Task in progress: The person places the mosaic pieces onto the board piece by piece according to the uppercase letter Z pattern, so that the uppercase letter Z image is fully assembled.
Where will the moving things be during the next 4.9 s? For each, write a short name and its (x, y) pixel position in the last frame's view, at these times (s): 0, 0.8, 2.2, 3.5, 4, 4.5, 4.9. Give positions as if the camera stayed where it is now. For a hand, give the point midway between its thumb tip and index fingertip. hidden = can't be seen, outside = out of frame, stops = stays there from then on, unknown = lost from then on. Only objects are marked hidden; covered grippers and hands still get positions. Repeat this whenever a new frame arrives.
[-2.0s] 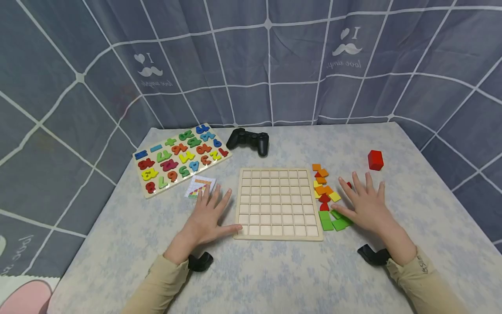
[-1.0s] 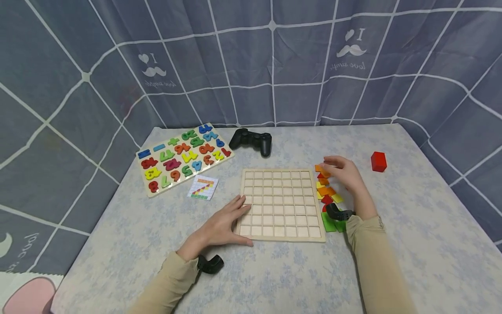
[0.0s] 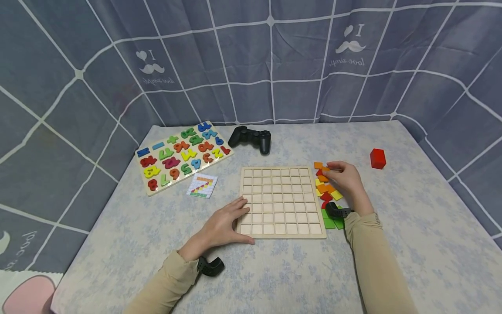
orange square tile: (325, 170) (311, 169) (257, 180) stops
right hand: (323, 168) (309, 169) (272, 165) (320, 158) (317, 162) stops

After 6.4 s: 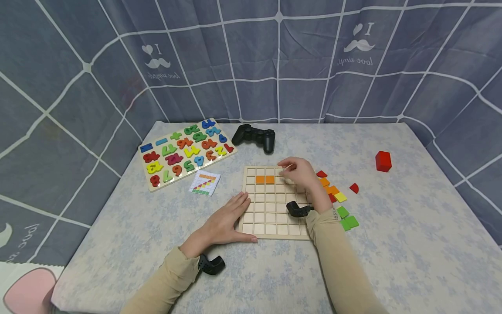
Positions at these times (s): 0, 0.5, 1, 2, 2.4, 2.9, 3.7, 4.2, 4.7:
orange square tile: (325, 181) (325, 181) (325, 181) (323, 181) (323, 182) (323, 180) (286, 173) (280, 180) (280, 180)
right hand: (277, 169) (302, 166) (315, 170) (319, 176) (321, 178) (320, 179) (285, 170) (283, 173) (304, 174)

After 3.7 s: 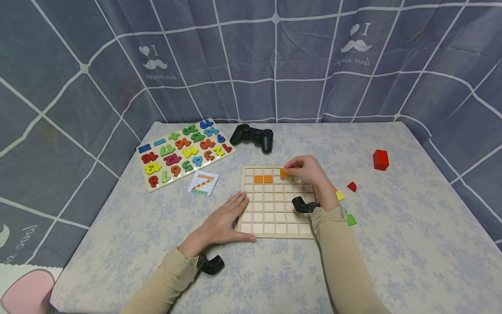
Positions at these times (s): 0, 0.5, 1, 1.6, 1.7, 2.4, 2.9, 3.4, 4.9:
orange square tile: (324, 189) (324, 189) (324, 189) (324, 189) (324, 189) (323, 189) (323, 190) (324, 190) (287, 179)
right hand: (283, 170) (281, 173) (302, 174) (313, 179) (314, 180) (319, 185) (319, 186) (320, 188) (302, 170)

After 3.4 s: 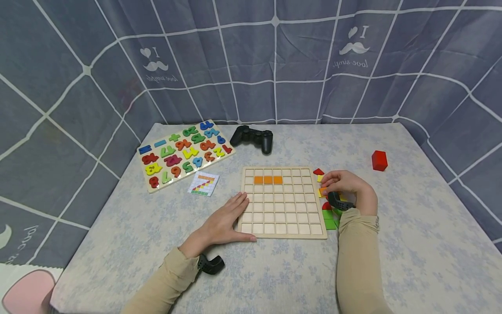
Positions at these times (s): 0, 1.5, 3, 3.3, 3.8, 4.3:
orange square tile: (323, 190) (287, 180) stops
orange square tile: (332, 190) (332, 190) (332, 190) (332, 191) (331, 188) (313, 174)
right hand: (319, 188) (302, 171) (329, 187) (329, 187) (327, 187) (312, 176)

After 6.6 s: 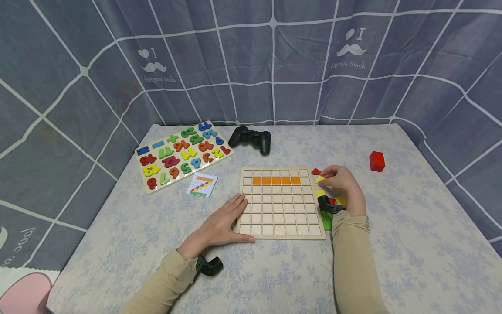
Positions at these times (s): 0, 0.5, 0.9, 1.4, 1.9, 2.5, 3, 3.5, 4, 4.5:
yellow square tile: (320, 180) (301, 184) (296, 188) stops
red quarter-circle tile: (316, 172) hidden hidden hidden (317, 171) (316, 172) (315, 168) (288, 189) stops
right hand: (318, 180) (301, 182) (294, 186) (306, 172) (311, 169) (312, 170) (309, 170) (287, 185) (293, 181) (309, 183)

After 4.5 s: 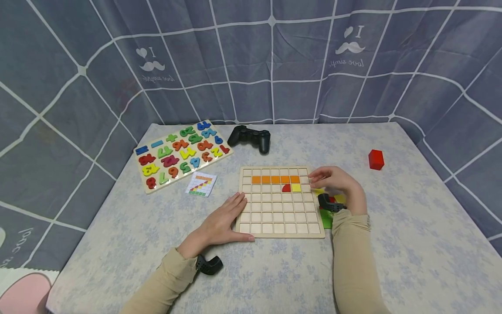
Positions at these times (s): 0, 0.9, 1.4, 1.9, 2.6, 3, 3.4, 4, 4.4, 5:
yellow square tile: (318, 191) (319, 191) (319, 183) (290, 194) (286, 200) (286, 198) stops
right hand: (308, 182) (313, 189) (315, 183) (286, 189) (286, 198) (285, 195) (284, 196) (285, 197) (284, 197) (292, 183)

